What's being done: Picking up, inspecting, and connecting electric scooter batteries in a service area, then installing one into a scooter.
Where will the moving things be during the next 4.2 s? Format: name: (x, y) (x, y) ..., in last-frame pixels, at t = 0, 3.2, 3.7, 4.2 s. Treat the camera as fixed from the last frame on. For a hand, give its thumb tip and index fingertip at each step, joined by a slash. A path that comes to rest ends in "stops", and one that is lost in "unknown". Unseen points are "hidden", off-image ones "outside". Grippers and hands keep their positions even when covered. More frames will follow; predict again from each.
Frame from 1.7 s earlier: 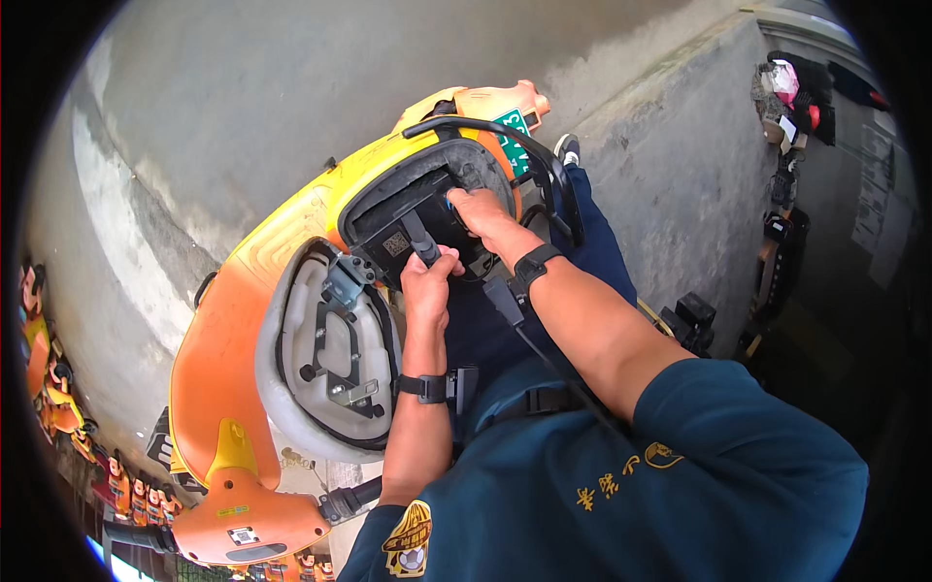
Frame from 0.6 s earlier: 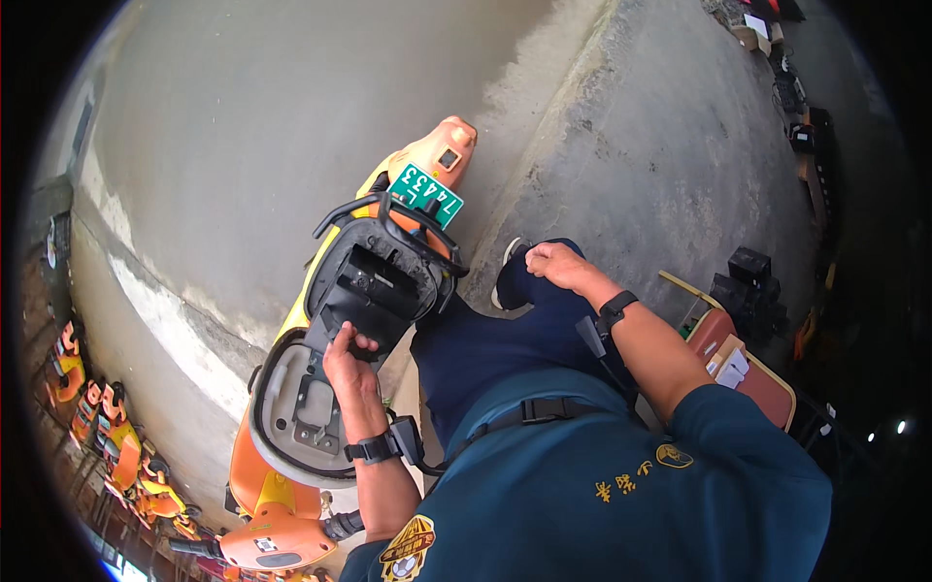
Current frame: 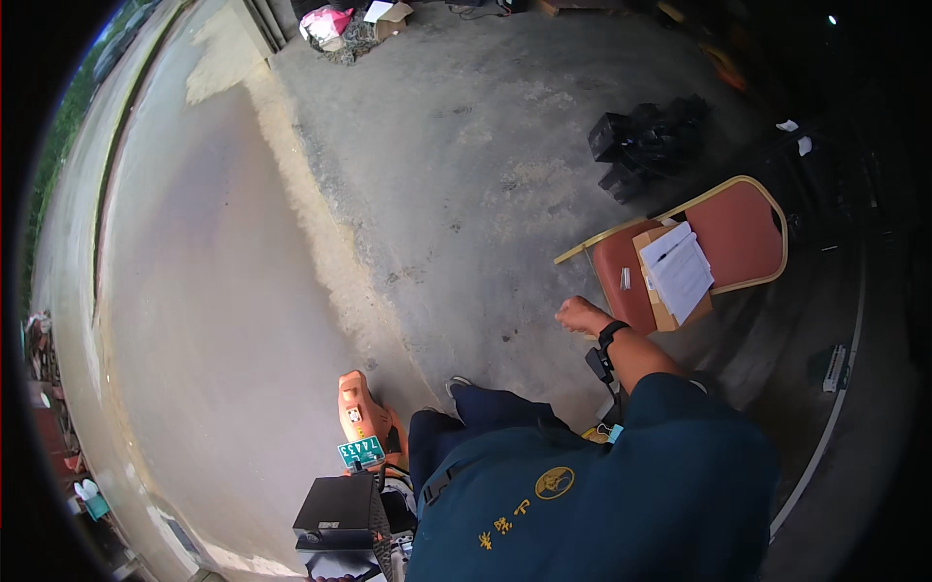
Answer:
black scooter battery with grey handle: (344, 527) hidden (599, 4) (665, 37)
right hand: (557, 314)/(563, 319) (676, 76)/(674, 78) (670, 77)/(666, 79) (681, 81)/(677, 82)

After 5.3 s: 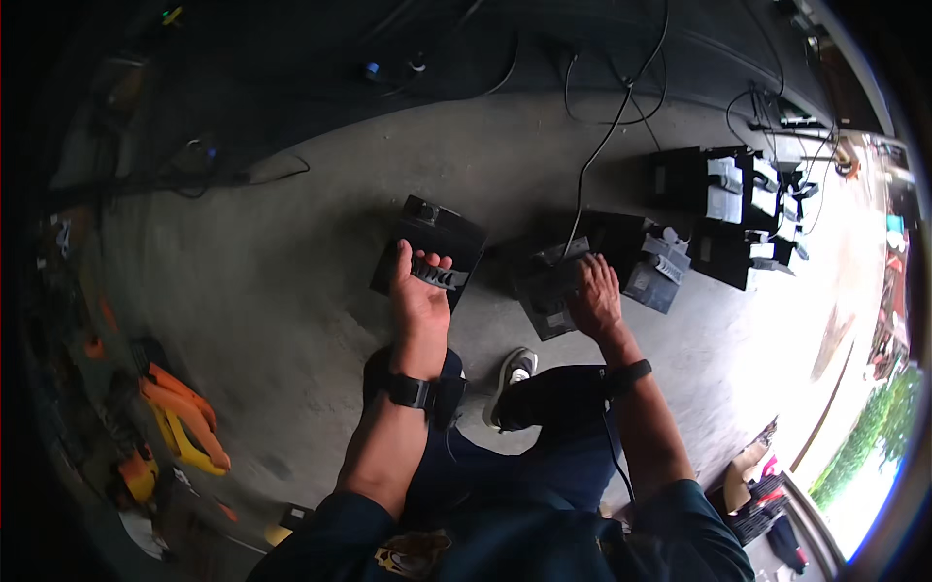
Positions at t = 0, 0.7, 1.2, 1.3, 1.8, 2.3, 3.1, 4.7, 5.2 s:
black scooter battery with grey handle: (430, 256) (432, 236) stops
black charging cable with blue plug: (371, 70) (371, 70) (355, 78) (371, 84) (428, 134) (441, 191) stops
left hand: (393, 244)/(412, 256) (415, 225)/(416, 232) (354, 100)/(351, 69) (361, 98)/(359, 72) (404, 138)/(399, 124) (414, 183)/(410, 175) (413, 191)/(418, 183) stops
right hand: (566, 295)/(578, 264) (554, 253)/(561, 239) (549, 251)/(554, 240) (552, 252)/(557, 243) (551, 250)/(555, 246) (548, 247)/(550, 244) (547, 246)/(549, 242) (551, 255)/(557, 243) (551, 258)/(558, 242)

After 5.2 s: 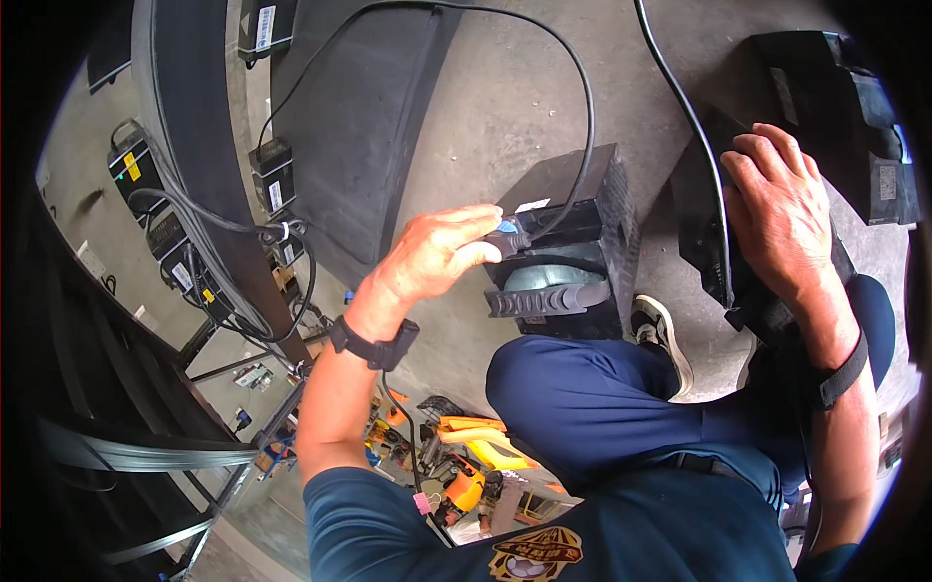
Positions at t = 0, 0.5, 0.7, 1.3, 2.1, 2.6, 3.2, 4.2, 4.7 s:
black scooter battery with grey handle: (561, 258) (561, 258) (561, 258) (561, 258) (561, 258) (582, 252) (575, 264) (554, 284) (554, 284)
black charging cable with blue plug: (508, 237) (510, 234) (509, 234) (510, 233) (519, 206) (520, 205) (520, 202) (386, 251) (353, 204)
left hand: (492, 254)/(498, 221) (505, 263)/(509, 217) (509, 261)/(508, 218) (517, 249)/(507, 217) (520, 266)/(492, 220) (558, 235)/(532, 204) (547, 241)/(532, 218) (401, 236)/(402, 227) (364, 203)/(361, 202)
right hand: (744, 192)/(737, 160) (740, 191)/(739, 166) (739, 187)/(741, 171) (736, 186)/(742, 176) (750, 130)/(741, 96) (510, 216)/(541, 175) (544, 204)/(559, 189) (465, 272)/(462, 219) (693, 363)/(698, 342)

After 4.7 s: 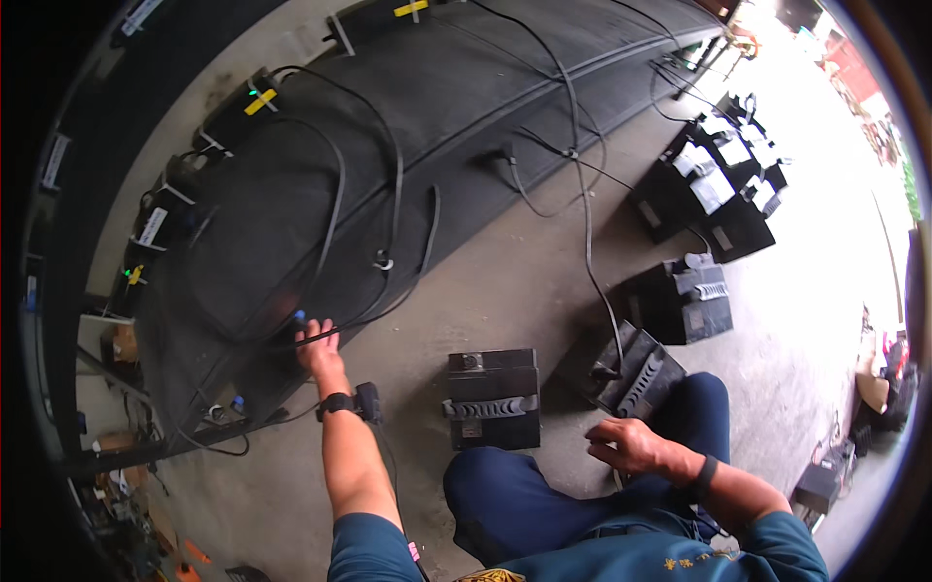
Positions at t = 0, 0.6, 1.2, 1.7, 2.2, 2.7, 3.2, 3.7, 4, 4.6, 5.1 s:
looped black charging cable with white tie: (383, 262) (383, 262) (393, 306) (391, 281) (470, 173) (474, 199) (493, 99) (433, 136) (435, 160) stops
left hand: (311, 322)/(301, 323) (285, 355)/(297, 338) (327, 319)/(318, 311) (332, 264)/(325, 260) (496, 243)/(492, 245) (497, 288)/(478, 274) (454, 380)/(432, 366) (351, 431)/(337, 428) (192, 419)/(179, 426) (189, 406)/(179, 402) (278, 349)/(263, 337)
right hand: (592, 451)/(591, 439) (613, 430)/(608, 422) (613, 410)/(608, 403) (600, 415)/(592, 395) (486, 219)/(482, 181) (503, 245)/(496, 233) (480, 59)/(475, 54) (412, 148)/(410, 113) (418, 166)/(415, 118) (547, 382)/(537, 361) (576, 370)/(566, 355)

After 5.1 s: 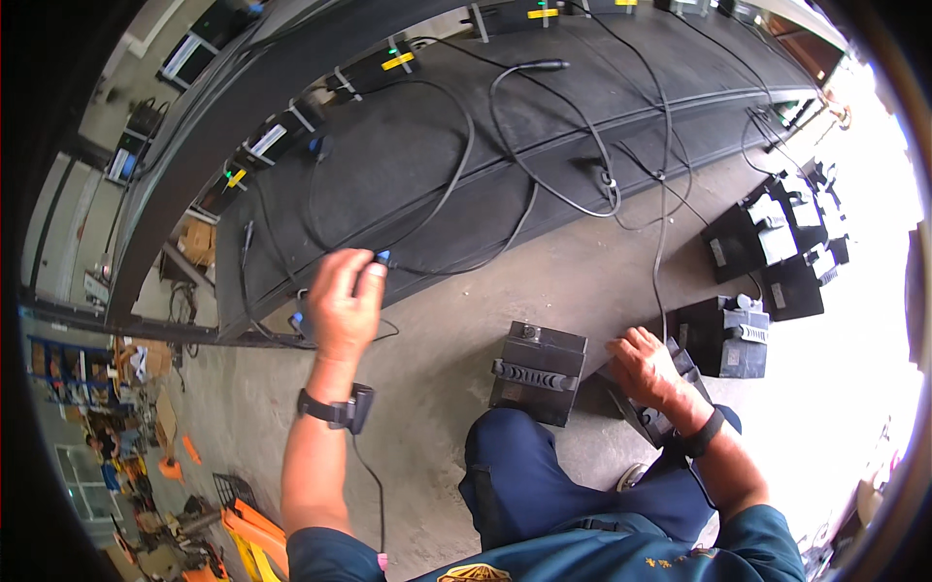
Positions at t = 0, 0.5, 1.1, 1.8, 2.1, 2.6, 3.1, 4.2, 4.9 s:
looped black charging cable with white tie: (546, 153) (540, 162) (588, 173) (591, 252) (521, 296) (485, 249) (465, 236) stops
black charging cable with round metal plug: (666, 335) (666, 335) (666, 335) (666, 335) (666, 335) (649, 352) (669, 348) (673, 352) (649, 304)
left hand: (373, 268)/(363, 253) (518, 170)/(511, 169) (591, 207)/(591, 199) (594, 269)/(585, 258) (583, 327)/(573, 319) (492, 260)/(484, 259) (484, 259)/(478, 259) (599, 313)/(589, 306) (604, 314)/(597, 309)
right hand: (618, 366)/(613, 350) (676, 376)/(684, 354) (673, 362)/(673, 352) (670, 367)/(666, 357) (601, 422)/(603, 415) (631, 386)/(621, 378) (641, 392)/(638, 383) (641, 385)/(645, 380) (656, 327)/(662, 316)

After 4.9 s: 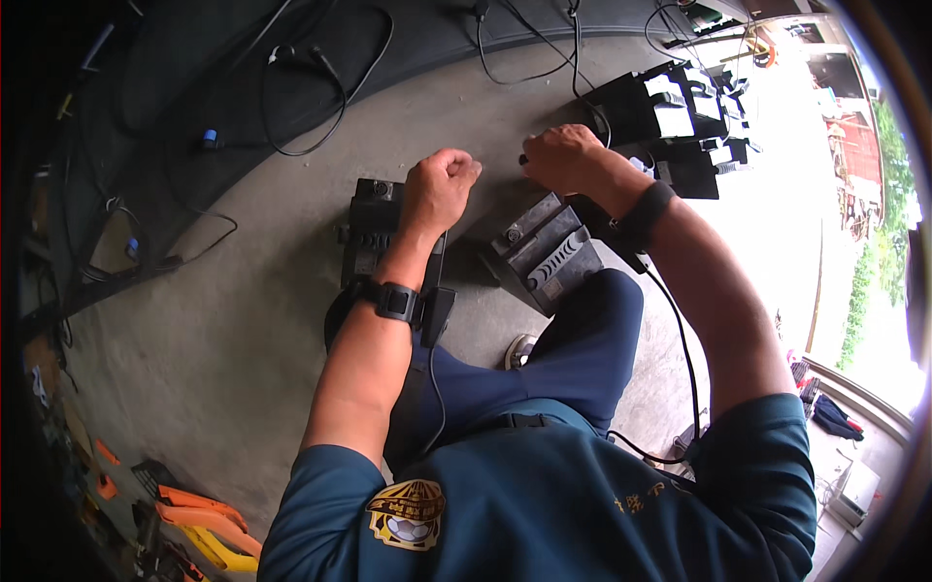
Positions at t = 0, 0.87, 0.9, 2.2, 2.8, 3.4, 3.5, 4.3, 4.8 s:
black charging cable with round metal plug: (529, 159) (420, 176) (415, 180) (394, 187) (409, 178) (441, 178) (450, 173) (417, 178) (414, 175)
left hand: (476, 165)/(466, 161) (538, 291)/(534, 267) (543, 288)/(541, 261) (557, 295)/(557, 271) (563, 284)/(560, 261) (556, 289)/(545, 268) (560, 289)/(548, 268) (553, 290)/(555, 260) (558, 286)/(559, 263)
right hand: (539, 183)/(544, 172) (437, 182)/(433, 165) (432, 184)/(429, 169) (419, 184)/(415, 186) (413, 173)/(410, 166) (443, 176)/(430, 175) (448, 174)/(431, 170) (426, 177)/(413, 167) (423, 173)/(409, 165)

